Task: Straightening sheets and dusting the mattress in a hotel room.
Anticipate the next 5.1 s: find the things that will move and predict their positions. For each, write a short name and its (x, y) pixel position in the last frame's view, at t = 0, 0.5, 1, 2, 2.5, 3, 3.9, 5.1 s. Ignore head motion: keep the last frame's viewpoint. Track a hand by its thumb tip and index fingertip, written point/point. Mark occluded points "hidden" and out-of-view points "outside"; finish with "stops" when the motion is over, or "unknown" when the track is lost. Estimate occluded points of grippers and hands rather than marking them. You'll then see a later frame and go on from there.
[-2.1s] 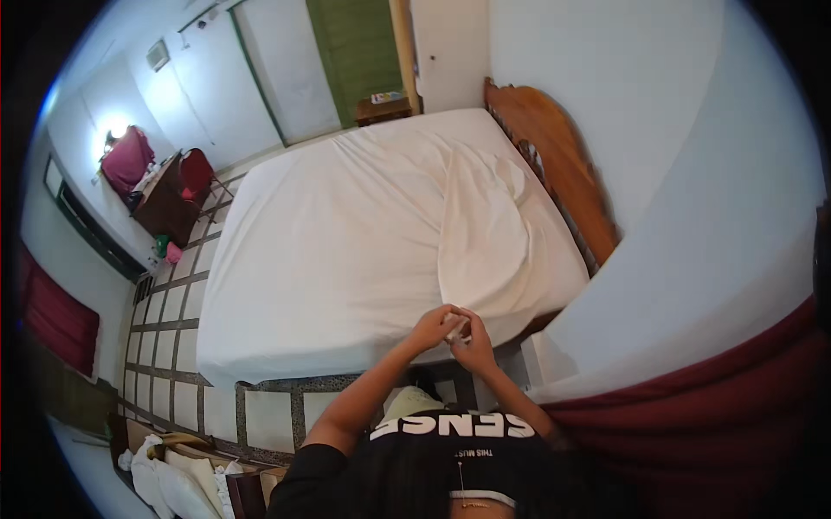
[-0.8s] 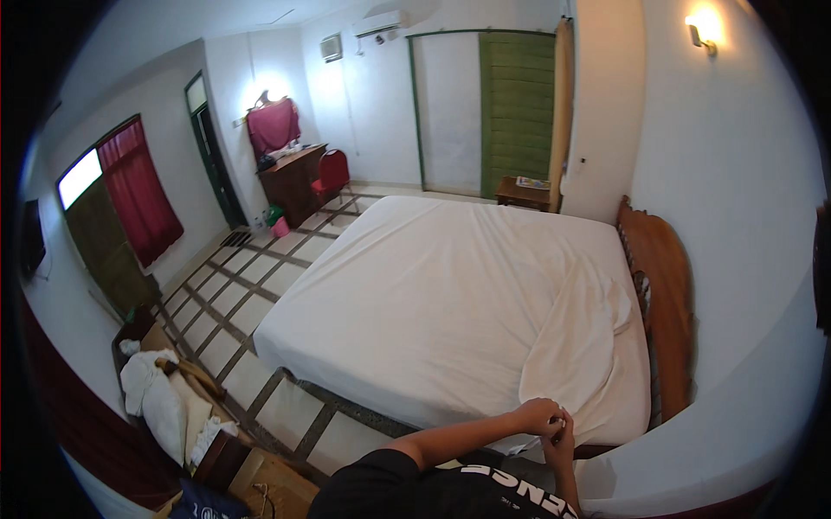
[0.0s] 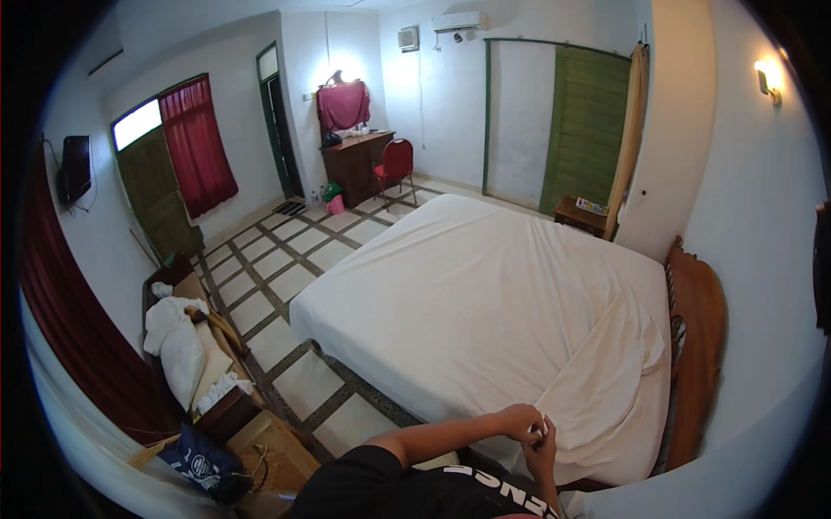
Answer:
white bed sheet: (487, 318) (477, 321) (500, 305) (541, 330) (535, 325) (533, 342) (560, 316) (559, 301)
left hand: (535, 437)/(538, 435) (542, 440)/(544, 436) (549, 431)/(559, 428) (551, 421)/(569, 417) (563, 444)/(580, 440) (564, 502)/(581, 506) (608, 468)/(612, 474) (624, 394)/(622, 395)
right hand: (524, 440)/(545, 418) (532, 444)/(555, 425) (548, 431)/(575, 418) (579, 441)/(594, 433) (521, 478)/(524, 464) (593, 451)/(570, 458) (619, 465)/(611, 458) (621, 462)/(614, 464)

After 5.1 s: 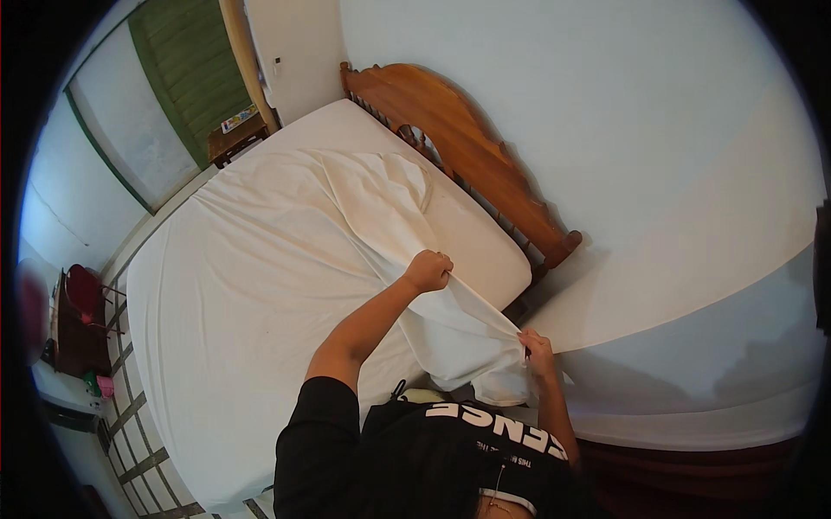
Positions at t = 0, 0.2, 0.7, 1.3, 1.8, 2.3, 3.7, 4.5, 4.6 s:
white bed sheet: (288, 285) (277, 287) (288, 314) (278, 312) (253, 296) (249, 297) (239, 287) (298, 238) (303, 234)
left hand: (444, 272)/(443, 273) (427, 284)/(428, 285) (406, 300)/(411, 301) (392, 295)/(392, 295) (383, 263)/(392, 266) (362, 280)/(368, 287) (274, 259)/(293, 248) (440, 199)/(440, 211) (453, 202)/(454, 215)
right hand: (524, 335)/(521, 344) (515, 335)/(514, 342) (499, 351)/(495, 355) (487, 344)/(483, 351) (458, 337)/(450, 339) (409, 344)/(418, 342) (405, 356)/(405, 352) (510, 286)/(511, 291) (519, 289)/(522, 295)

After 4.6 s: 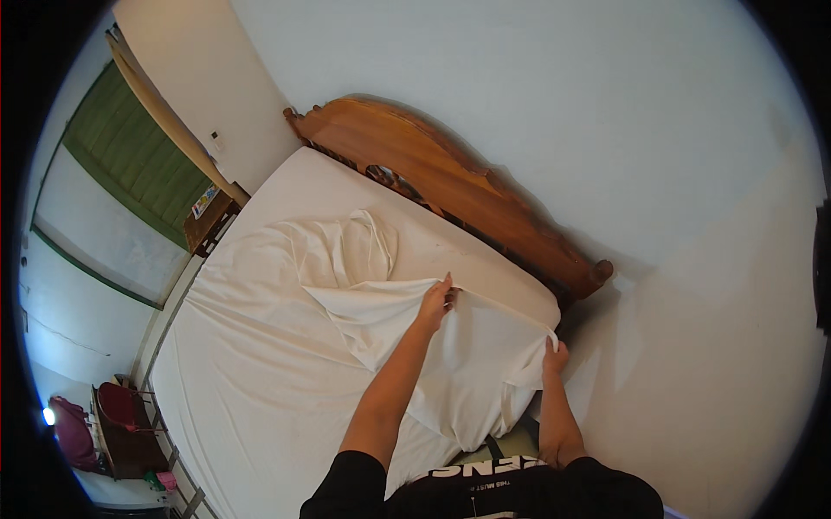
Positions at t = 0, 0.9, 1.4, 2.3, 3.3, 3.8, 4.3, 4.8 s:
white bed sheet: (292, 357) (357, 314) (369, 317) (355, 321) (300, 351) (305, 333) (302, 338) (306, 326)
left hand: (447, 275)/(453, 289) (511, 247)/(514, 259) (506, 253)/(509, 260) (464, 328)/(459, 316) (368, 375)/(352, 384) (364, 376)/(348, 382) (368, 379)/(352, 387) (370, 380)/(354, 388)
right hand: (549, 338)/(553, 341) (590, 322)/(592, 321) (588, 321)/(588, 323) (561, 317)/(570, 309) (500, 328)/(503, 308) (386, 258)/(386, 259) (351, 241)/(371, 243) (342, 221)/(354, 228)

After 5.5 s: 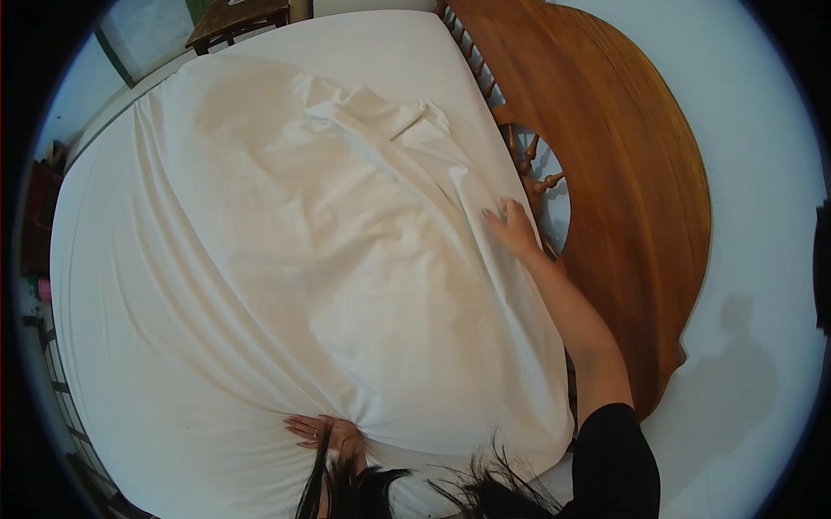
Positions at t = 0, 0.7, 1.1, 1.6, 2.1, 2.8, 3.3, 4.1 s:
white bed sheet: (286, 272) (294, 278) (304, 279) (360, 313) (357, 341) (319, 346) (307, 352) (280, 372)
left hand: (318, 415)/(293, 416) (316, 415)/(291, 415) (317, 414)/(291, 415) (312, 403)/(288, 402) (335, 447)/(312, 430) (391, 500)/(387, 497) outside (310, 518)/outside
right hand: (486, 215)/(503, 202) (528, 232)/(533, 236) (481, 311)/(496, 280) (507, 410)/(525, 391) (554, 454)/(558, 455) (546, 441)/(538, 442) (548, 447)/(550, 450) (475, 477)/(453, 464)

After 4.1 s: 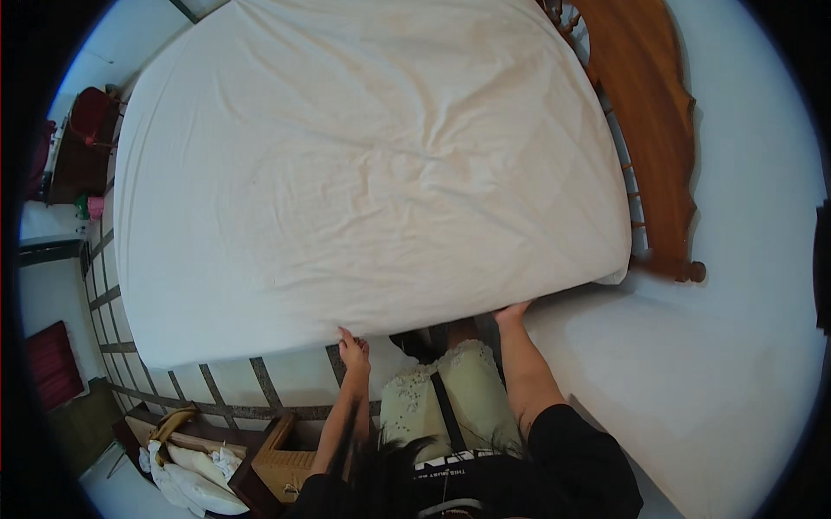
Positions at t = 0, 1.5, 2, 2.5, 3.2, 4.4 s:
white bed sheet: (351, 156) (389, 106) (394, 91) (342, 96) (268, 162) (162, 219)
left hand: (341, 329)/(352, 337) (475, 171)/(461, 145) (456, 110)/(440, 94) (453, 117)/(437, 101) (236, 275)/(218, 268) (155, 345)/(146, 348)
right hand: (534, 286)/(510, 275) (591, 211)/(608, 197) (591, 214)/(607, 202) (506, 151)/(513, 131) (491, 142)/(509, 127) (178, 291)/(168, 270)

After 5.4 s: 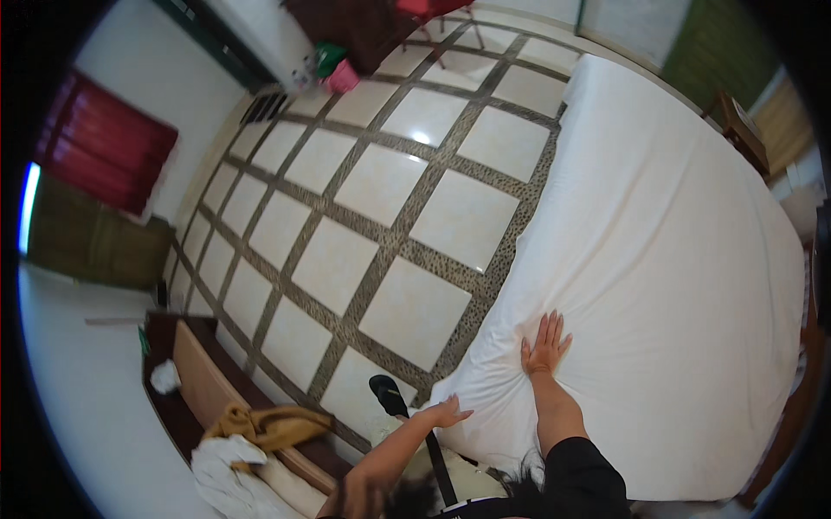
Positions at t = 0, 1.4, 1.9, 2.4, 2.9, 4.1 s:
white bed sheet: (656, 298) (689, 201) (690, 163) (690, 145) (699, 164) (742, 198)
left hand: (471, 415)/(455, 397) (522, 135)/(518, 147) (563, 72)/(562, 85) (583, 66)/(572, 73) (572, 75)/(562, 75) (704, 113)/(700, 115)
right hand: (529, 340)/(550, 316) (612, 170)/(636, 175) (619, 95)/(639, 101) (615, 70)/(632, 76) (648, 85)/(665, 95) (666, 101)/(672, 116)

